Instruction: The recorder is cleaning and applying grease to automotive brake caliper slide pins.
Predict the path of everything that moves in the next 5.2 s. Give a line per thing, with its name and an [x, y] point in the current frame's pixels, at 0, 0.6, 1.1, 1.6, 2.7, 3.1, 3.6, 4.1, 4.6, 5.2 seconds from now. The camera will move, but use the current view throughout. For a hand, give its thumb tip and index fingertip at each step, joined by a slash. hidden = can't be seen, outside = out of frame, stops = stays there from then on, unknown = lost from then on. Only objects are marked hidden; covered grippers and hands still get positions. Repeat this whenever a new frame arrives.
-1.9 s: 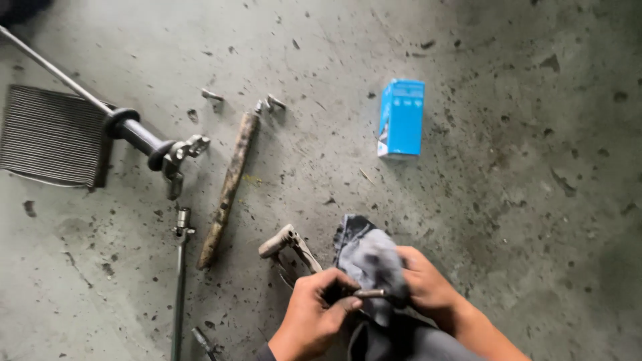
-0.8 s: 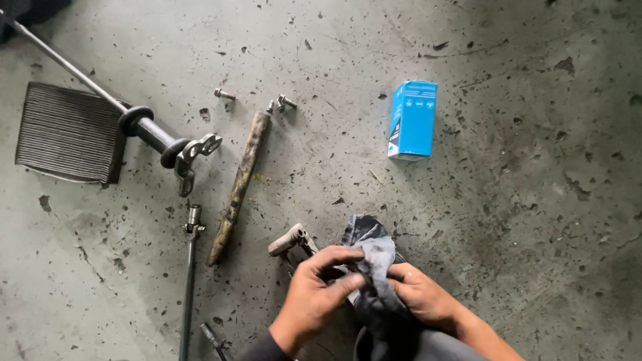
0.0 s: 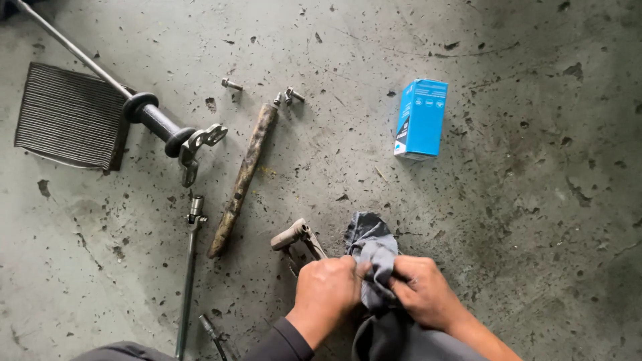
grey cloth rag: [375, 265] [364, 255] [432, 249] [513, 234] stops
metal caliper slide pin: hidden hidden [368, 277] [356, 269] [292, 242] [292, 245] [294, 250] [310, 261] [309, 236] [303, 237]
metal brake caliper bracket: [300, 250] [300, 250] [300, 250] [300, 250] [289, 291] [292, 293] [293, 294] [301, 292] [294, 294] [294, 292]
left hand: [368, 265]/[348, 279] [374, 275]/[361, 284] [360, 288]/[352, 279] [341, 279]/[337, 272] [287, 258]/[281, 240] [292, 262]/[284, 244] [291, 262]/[287, 246] [291, 264]/[287, 247] [291, 263]/[282, 247] [290, 264]/[278, 250]
right hand: [383, 279]/[381, 273] [381, 259]/[372, 260] [513, 223]/[509, 217] [416, 260]/[406, 240] [300, 242]/[297, 231] [299, 245]/[296, 235] [303, 246]/[299, 241] [319, 257]/[312, 263] [298, 254]/[305, 243] [293, 251]/[297, 252]

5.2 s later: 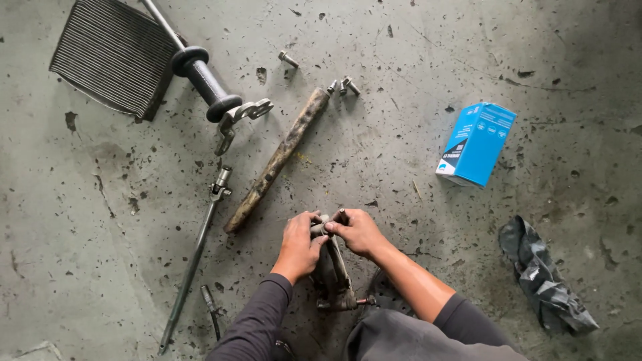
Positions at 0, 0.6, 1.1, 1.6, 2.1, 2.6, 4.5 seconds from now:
metal caliper slide pin: [342, 216] [363, 219] [339, 238] [334, 229] [438, 239] hidden hidden
left hand: [324, 239]/[317, 221] [323, 237]/[319, 219] [322, 239]/[323, 219] [322, 240]/[322, 219] [329, 240]/[329, 219] [336, 235]/[330, 223] unknown
right hand: [328, 226]/[331, 228] [348, 222]/[354, 223] [329, 240]/[328, 231] [327, 241]/[331, 240] [430, 232]/[427, 236] [526, 264]/[535, 263] unknown

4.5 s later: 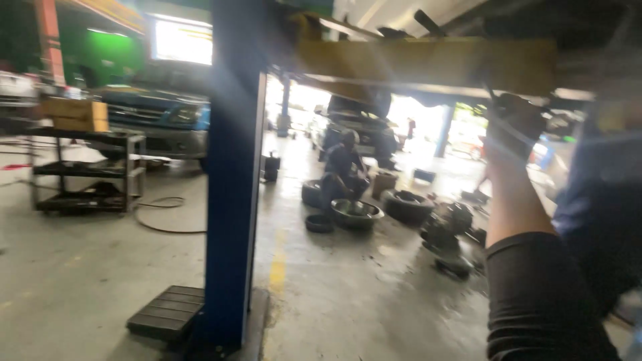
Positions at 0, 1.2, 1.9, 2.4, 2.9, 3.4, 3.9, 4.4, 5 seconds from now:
metal caliper slide pin: [491, 92] outside outside outside outside outside outside outside outside
right hand: [496, 105]/[512, 104] outside outside outside outside outside outside outside outside

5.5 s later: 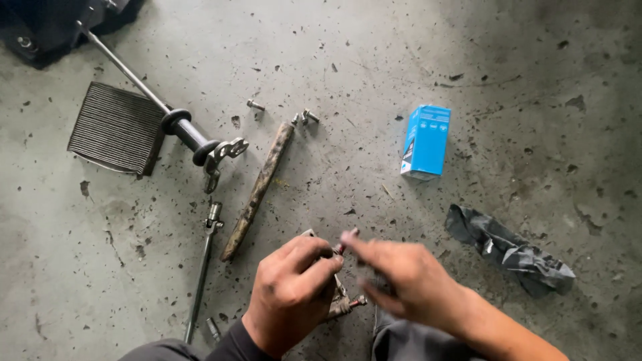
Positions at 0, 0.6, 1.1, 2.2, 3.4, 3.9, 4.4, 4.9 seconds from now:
metal caliper slide pin: [339, 248] [348, 230] [342, 231] [338, 240] [343, 229] [346, 235] stops
left hand: [329, 272]/[337, 259] [335, 262]/[328, 250] [327, 254]/[323, 250] [318, 255]/[315, 261] [329, 261]/[324, 255] [333, 264]/[322, 256] [335, 267]/[325, 259] [327, 260]/[321, 259]
right hand: [361, 279]/[346, 230] [396, 297]/[347, 237] [380, 274]/[364, 207] [363, 253]/[349, 209] [388, 281]/[360, 213] [371, 280]/[348, 219] [376, 269]/[351, 219] [373, 265]/[345, 221]

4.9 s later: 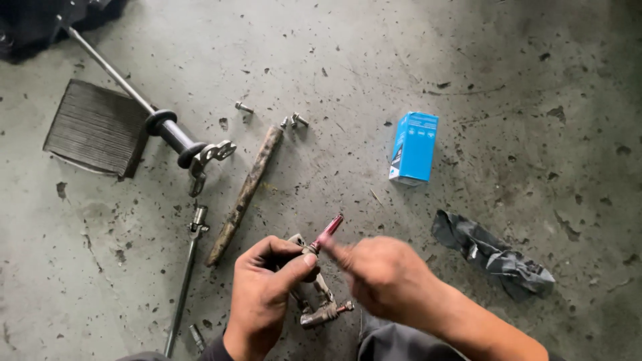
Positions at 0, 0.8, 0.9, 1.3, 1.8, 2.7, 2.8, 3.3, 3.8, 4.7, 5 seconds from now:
grey cloth rag: [493, 253] [493, 253] [493, 253] [496, 254] [498, 255] [497, 249] [498, 248] [492, 240] stops
metal caliper slide pin: [325, 235] [297, 221] [291, 219] [300, 221] [304, 221] [305, 223] [304, 223] [327, 275] [324, 277] [301, 233] [301, 235]
metal brake caliper bracket: [314, 289] [314, 289] [314, 289] [314, 289] [314, 289] [314, 289] [314, 289] [314, 289] [314, 289] [288, 268] [283, 268]
left hand: [308, 259]/[302, 258] [274, 242]/[274, 246] [269, 240]/[271, 243] [294, 228]/[287, 227] [299, 226]/[292, 225] [302, 230]/[294, 226] [301, 232]/[294, 226] [319, 282]/[325, 267] [312, 310]/[319, 294] [291, 268]/[268, 236] [289, 267]/[269, 237]
right hand: [354, 263]/[327, 219] [451, 216]/[464, 196] [481, 239]/[507, 222] [505, 295]/[511, 293] [521, 298]/[539, 309] [522, 290]/[533, 292] [521, 290]/[534, 298] [409, 237]/[406, 208] [325, 309]/[298, 257] [305, 227]/[306, 224] [305, 229]/[305, 225]

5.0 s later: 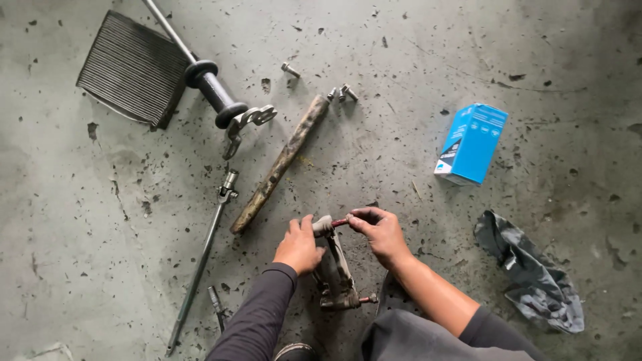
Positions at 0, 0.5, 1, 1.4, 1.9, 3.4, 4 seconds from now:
metal caliper slide pin: [368, 299] [368, 299] [368, 299] [368, 299] [368, 299] [351, 305] [385, 282]
metal brake caliper bracket: [335, 266] [330, 261] [331, 263] [332, 264] [330, 266] [320, 268] [339, 253]
left hand: [322, 251]/[308, 215] [323, 252]/[307, 213] [325, 255]/[307, 213] [323, 252]/[306, 212] [318, 252]/[306, 210] [327, 258]/[310, 208] [349, 302]/[345, 263]
right hand: [351, 219]/[350, 214] [345, 219]/[347, 211] [333, 228]/[335, 220] [329, 229]/[331, 221] [333, 228]/[335, 221] [355, 313]/[364, 299] [388, 282]/[393, 273]

